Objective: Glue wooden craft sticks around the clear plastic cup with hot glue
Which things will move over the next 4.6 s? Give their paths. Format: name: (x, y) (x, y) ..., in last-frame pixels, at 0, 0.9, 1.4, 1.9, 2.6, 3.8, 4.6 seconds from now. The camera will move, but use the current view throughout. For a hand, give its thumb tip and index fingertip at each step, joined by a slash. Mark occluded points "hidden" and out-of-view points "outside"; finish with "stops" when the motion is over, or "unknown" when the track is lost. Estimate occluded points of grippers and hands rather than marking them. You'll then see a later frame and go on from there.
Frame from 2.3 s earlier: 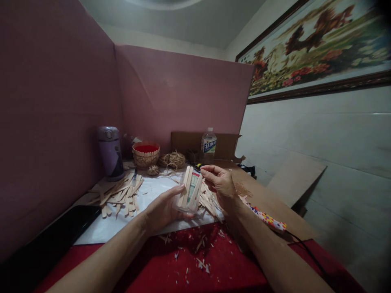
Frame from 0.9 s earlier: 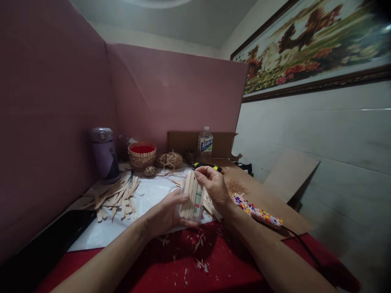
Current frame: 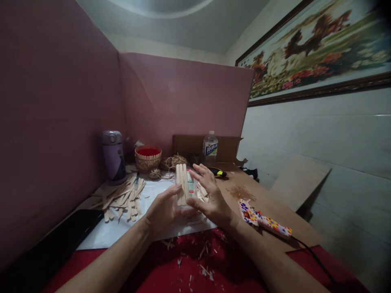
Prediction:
right hand: (185, 199)/(187, 172) (185, 201)/(186, 174) (186, 192)/(189, 171) (186, 194)/(189, 172) (188, 191)/(189, 173) (182, 201)/(189, 172) (179, 206)/(190, 170)

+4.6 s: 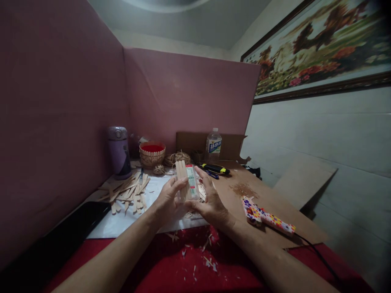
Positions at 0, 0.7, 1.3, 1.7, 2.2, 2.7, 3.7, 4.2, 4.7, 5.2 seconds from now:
clear plastic cup with craft sticks: (188, 182) (193, 188) (193, 189) (193, 189) (193, 189) (193, 189) (193, 189) (189, 184) (163, 169) (170, 183)
wooden craft stick: (186, 180) (192, 186) (193, 186) (193, 187) (192, 186) (192, 186) (192, 186) (188, 182) (167, 172) (171, 187)
left hand: (189, 178)/(191, 171) (195, 183)/(197, 179) (196, 183)/(199, 180) (196, 183)/(200, 179) (196, 183)/(199, 175) (196, 183)/(199, 178) (196, 183)/(200, 180) (193, 180)/(193, 176) (170, 173)/(160, 163) (169, 187)/(164, 167)
right hand: (184, 200)/(195, 165) (189, 221)/(190, 166) (190, 211)/(190, 167) (188, 211)/(190, 167) (188, 211)/(191, 166) (189, 211)/(192, 166) (188, 217)/(193, 165) (192, 205)/(197, 160) (189, 196)/(182, 192) (186, 204)/(186, 200)

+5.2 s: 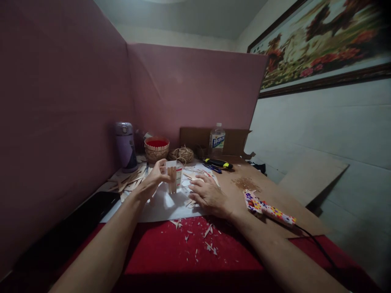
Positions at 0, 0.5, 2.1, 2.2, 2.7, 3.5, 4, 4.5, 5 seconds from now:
clear plastic cup with craft sticks: (173, 176) (173, 176) (173, 177) (173, 177) (174, 176) (173, 176) (178, 170) (193, 178) (192, 181)
wooden craft stick: (175, 180) (174, 179) (173, 180) (173, 180) (174, 180) (174, 180) (177, 168) (193, 177) (191, 179)
left hand: (173, 179)/(168, 161) (177, 182)/(172, 166) (177, 186)/(173, 172) (177, 187)/(173, 173) (178, 187)/(176, 173) (180, 188)/(177, 175) (182, 171)/(183, 166) (194, 175)/(199, 171) (195, 177)/(199, 171)
right hand: (189, 196)/(188, 192) (187, 197)/(193, 195) (190, 195)/(189, 188) (190, 195)/(189, 188) (190, 195)/(189, 189) (190, 196)/(188, 188) (190, 187)/(195, 163) (186, 199)/(197, 157) (185, 203)/(192, 161)

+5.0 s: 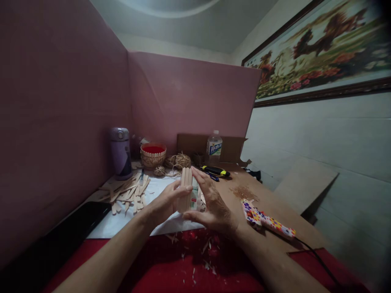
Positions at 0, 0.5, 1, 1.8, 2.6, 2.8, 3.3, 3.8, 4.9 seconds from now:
clear plastic cup with craft sticks: (190, 191) (189, 195) (192, 199) stops
wooden craft stick: (189, 189) (190, 193) (192, 197) stops
left hand: (193, 186)/(197, 180) (194, 188)/(194, 183) (197, 194)/(197, 188) (198, 194)/(197, 190) (198, 193)/(193, 190) (199, 195)/(194, 192) stops
right hand: (182, 215)/(191, 170) (202, 183)/(202, 169) (202, 182)/(206, 165) (203, 183)/(203, 173) (198, 189)/(197, 190) (199, 189)/(197, 190) (200, 187)/(199, 187) (203, 184)/(201, 186) (199, 188)/(198, 190)

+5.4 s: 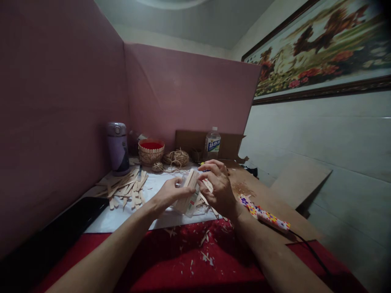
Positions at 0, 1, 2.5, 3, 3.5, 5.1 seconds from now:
clear plastic cup with craft sticks: (188, 194) hidden (167, 180) stops
wooden craft stick: (190, 190) hidden (166, 183) (166, 182) (165, 180) (166, 183)
right hand: (202, 179)/(199, 180) (200, 177)/(201, 182) (210, 177)/(206, 177) (205, 191)/(205, 191) unknown

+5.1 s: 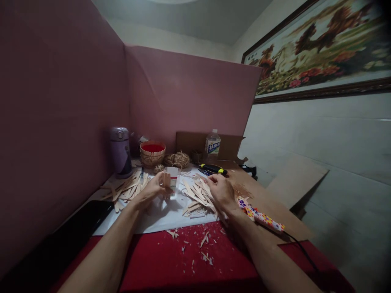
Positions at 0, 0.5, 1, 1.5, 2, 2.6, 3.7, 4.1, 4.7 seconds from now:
clear plastic cup with craft sticks: (170, 182) (181, 183) (178, 175) (185, 178) (195, 187) (197, 189) stops
wooden craft stick: (169, 186) (180, 182) (176, 174) (182, 176) (193, 182) (196, 185) stops
floral hot glue gun: (257, 215) (257, 215) (255, 214) (249, 209) (240, 202) (223, 209) stops
left hand: (173, 193)/(172, 177) (184, 183)/(181, 176) (182, 176)/(181, 172) (182, 180)/(185, 176) (190, 187)/(199, 184) (192, 186)/(198, 188) stops
right hand: (208, 178)/(207, 181) (211, 192)/(206, 192) (246, 206)/(245, 201) unknown

